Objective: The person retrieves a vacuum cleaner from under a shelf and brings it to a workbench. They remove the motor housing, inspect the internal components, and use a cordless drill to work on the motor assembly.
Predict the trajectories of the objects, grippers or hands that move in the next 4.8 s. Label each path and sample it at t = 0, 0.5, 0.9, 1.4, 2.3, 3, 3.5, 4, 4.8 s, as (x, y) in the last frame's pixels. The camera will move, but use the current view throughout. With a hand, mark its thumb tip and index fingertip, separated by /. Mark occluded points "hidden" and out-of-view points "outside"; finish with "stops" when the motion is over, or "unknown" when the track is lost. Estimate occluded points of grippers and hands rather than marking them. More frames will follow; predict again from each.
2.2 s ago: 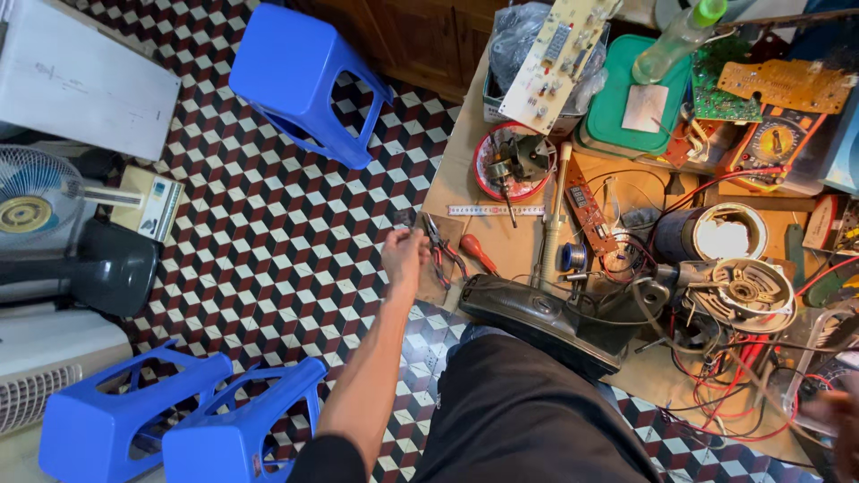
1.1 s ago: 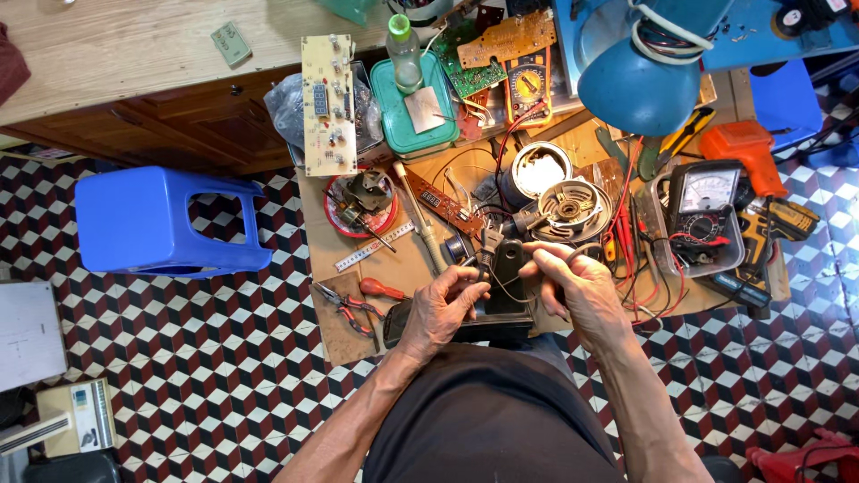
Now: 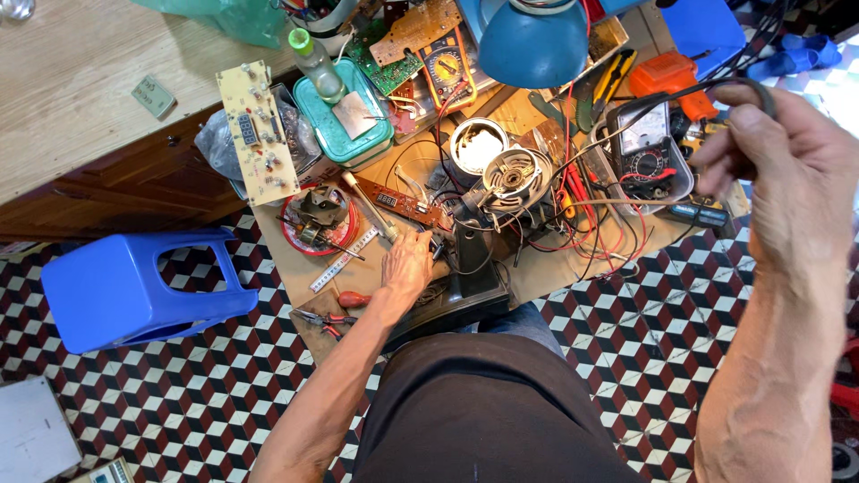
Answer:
black appliance body with round motor housing: (470, 262) (470, 262) (470, 262) (470, 262) (470, 262) (483, 273) (488, 246) (483, 232) (472, 222)
grey power cord: (597, 141) (588, 167) (513, 254) (526, 255) (519, 248) (552, 236) (651, 178) (576, 186) (533, 167)
left hand: (432, 248)/(432, 233) (454, 272)/(448, 259) (446, 257)/(449, 253) (426, 229)/(427, 227) (464, 244)/(475, 246) (481, 233)/(485, 228) (461, 220)/(458, 189) (481, 203)/(461, 184) (462, 182)/(449, 175)
right hand: (745, 117)/(723, 103) (687, 203)/(710, 220) (512, 264)/(508, 279) (509, 274)/(512, 284) (543, 241)/(532, 247) (603, 208)/(590, 217) outside (809, 125)/(777, 126) (586, 175)/(583, 175)

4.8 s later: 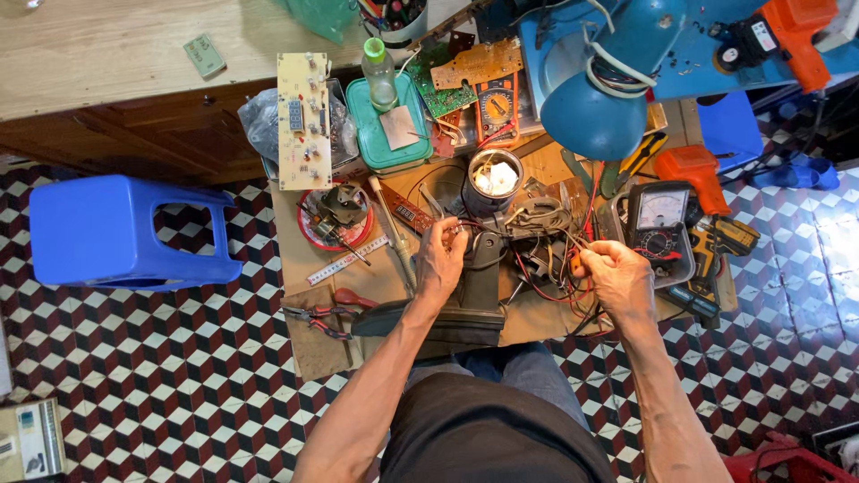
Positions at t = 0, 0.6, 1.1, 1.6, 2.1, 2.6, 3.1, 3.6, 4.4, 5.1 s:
black appliance body with round motor housing: (476, 275) (476, 275) (476, 275) (476, 275) (476, 275) (476, 275) (469, 269) (470, 281) (450, 287) (455, 293)
grey power cord: (537, 231) (520, 224) (514, 236) (505, 262) (518, 271) (484, 302) (526, 294) (574, 290) (535, 323) (535, 323)
left hand: (468, 227)/(458, 216) (453, 222)/(448, 232) (434, 245)/(447, 253) (447, 247)/(451, 253) (464, 245)/(475, 246) (410, 266)/(401, 248) (505, 249)/(482, 244) (497, 285)/(473, 252) (478, 299)/(480, 268) (474, 299)/(450, 256)
right hand: (583, 251)/(581, 249) (559, 234)/(555, 233) (543, 234)/(540, 236) (539, 246)/(543, 234) (538, 276)/(561, 250) (517, 316)/(518, 315) (546, 314)/(549, 312) (570, 301)/(560, 307) (552, 241)/(544, 261) (515, 248)/(517, 262)

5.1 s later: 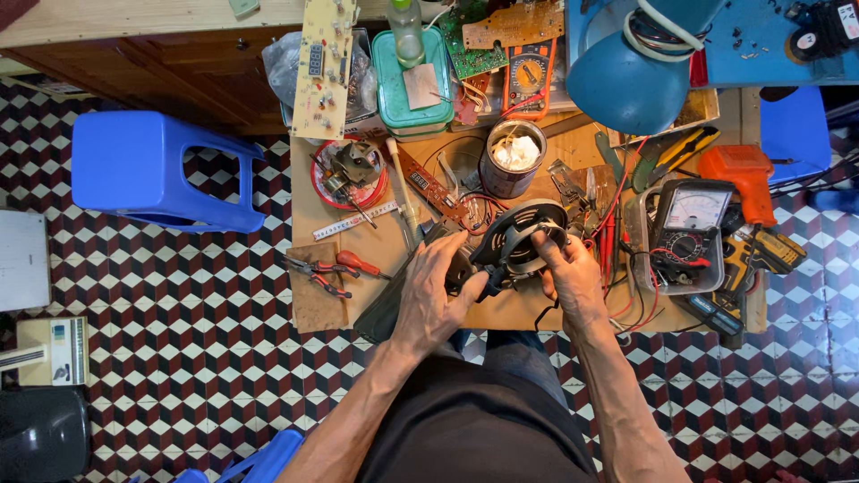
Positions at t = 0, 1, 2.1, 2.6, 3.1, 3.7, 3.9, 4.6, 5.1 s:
black appliance body with round motor housing: (463, 268) (473, 273) (469, 273) (459, 270) (478, 280) (497, 297) (495, 298) (500, 295) (500, 244)
left hand: (486, 281)/(467, 232) (489, 216)/(506, 229) (442, 273)/(465, 236) (447, 280)/(433, 224) (452, 300)/(430, 241) (470, 322)/(435, 271) (466, 324)/(444, 272) (451, 306)/(441, 277) (460, 238)/(461, 240)
right hand: (539, 234)/(539, 250) (530, 238)/(530, 253) (568, 256)/(570, 249) (536, 214)/(554, 206) (560, 234)/(576, 236) (594, 271)/(600, 267) (600, 279)/(598, 270) (645, 272)/(622, 250) (618, 188)/(600, 172)

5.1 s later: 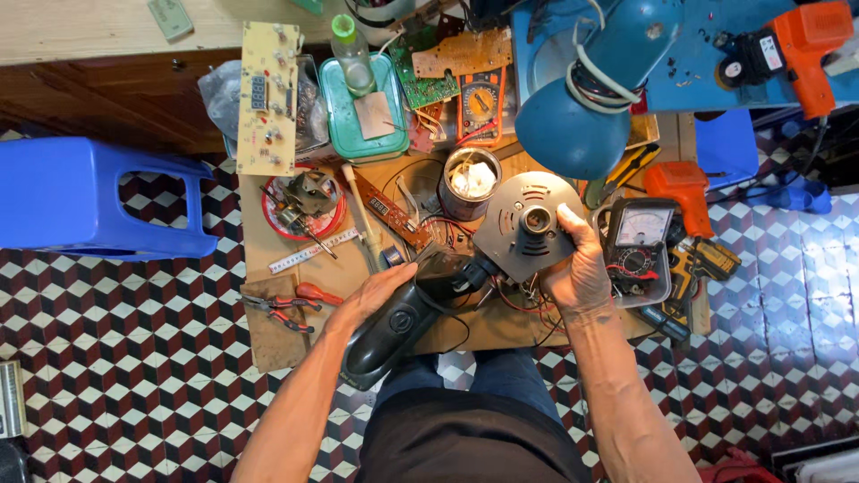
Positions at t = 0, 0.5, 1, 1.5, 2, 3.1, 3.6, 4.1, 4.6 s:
black appliance body with round motor housing: (454, 275) (446, 247) (444, 248) (373, 275) (416, 283) (404, 296) (416, 302) (444, 306) (423, 285)
metal motor with wires: (521, 284) (521, 284) (521, 284) (521, 284) (521, 284) (517, 265) (546, 261) (531, 257) (531, 257)
left hand: (417, 262)/(419, 261) (485, 269)/(424, 201) (475, 261)/(402, 204) (335, 245)/(318, 222) (375, 251)/(365, 234) (319, 295)/(321, 276) (334, 303)/(342, 286) (369, 285)/(369, 267) (333, 259)/(335, 247)
right hand: (564, 211)/(547, 194) (514, 193)/(499, 164) (482, 204)/(463, 183) (344, 205)/(327, 195) (381, 214)/(376, 214) (491, 247)/(563, 240) (523, 250)/(590, 225) (627, 270)/(633, 266) (666, 264)/(669, 268)

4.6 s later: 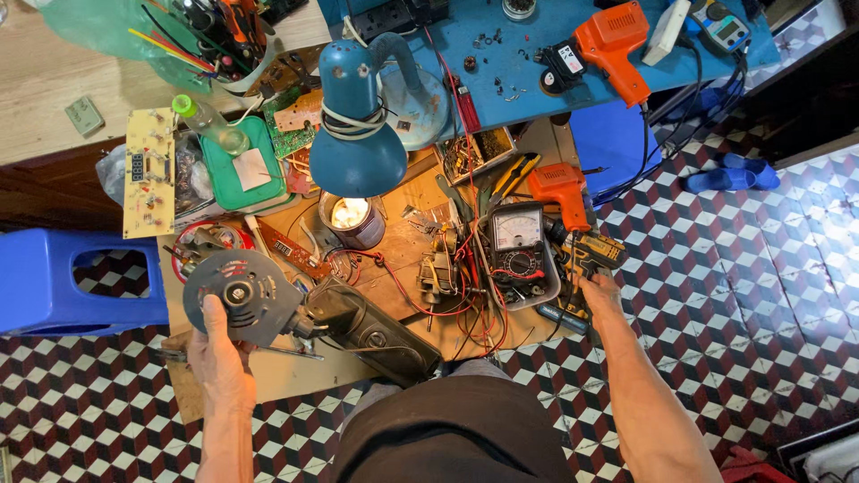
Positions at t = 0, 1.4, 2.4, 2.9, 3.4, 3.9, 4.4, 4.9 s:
black appliance body with round motor housing: (315, 315) (302, 296) (283, 299) (284, 298) (282, 301) (278, 300) (285, 297) (281, 293)
yellow and black cordless drill: (587, 262) (568, 240) (385, 241) (388, 239) (344, 244) (302, 227) (303, 221) (306, 216)
left hand: (208, 303)/(224, 292) (223, 281)/(242, 258) (255, 287)/(244, 262) (254, 288)/(243, 265) (254, 291)/(242, 265) (248, 290)/(237, 258) stops
right hand: (563, 260)/(573, 264) (542, 264)/(534, 257) (371, 275)/(382, 260) (373, 277)/(384, 260) (341, 286)/(326, 254) (296, 278)/(280, 232) (294, 276)/(285, 220) (297, 265)/(292, 224)

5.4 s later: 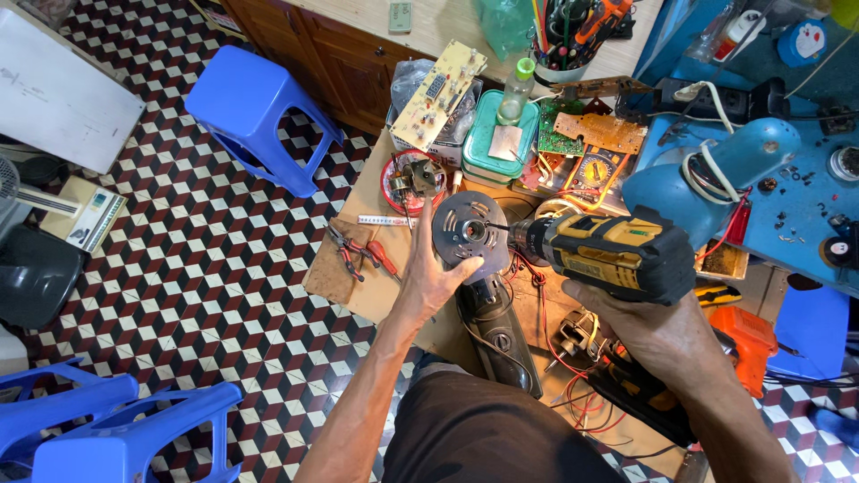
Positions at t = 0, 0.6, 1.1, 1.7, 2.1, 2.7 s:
black appliance body with round motor housing: (482, 279) (479, 281) (485, 292) (486, 300) (485, 302) (475, 293)
yellow and black cordless drill: (615, 262) (612, 262) (616, 256) (661, 289) (668, 315) (642, 303)
left hand: (481, 259)/(438, 200) (489, 237)/(481, 213) (494, 235)/(486, 222) (497, 219)/(488, 215) (490, 226)/(484, 217) (472, 213)/(470, 198)
right hand: (571, 289)/(583, 243) (567, 289)/(574, 266) (569, 287)/(577, 246) (602, 308)/(618, 277) (610, 333)/(623, 311) (594, 322)/(599, 311)

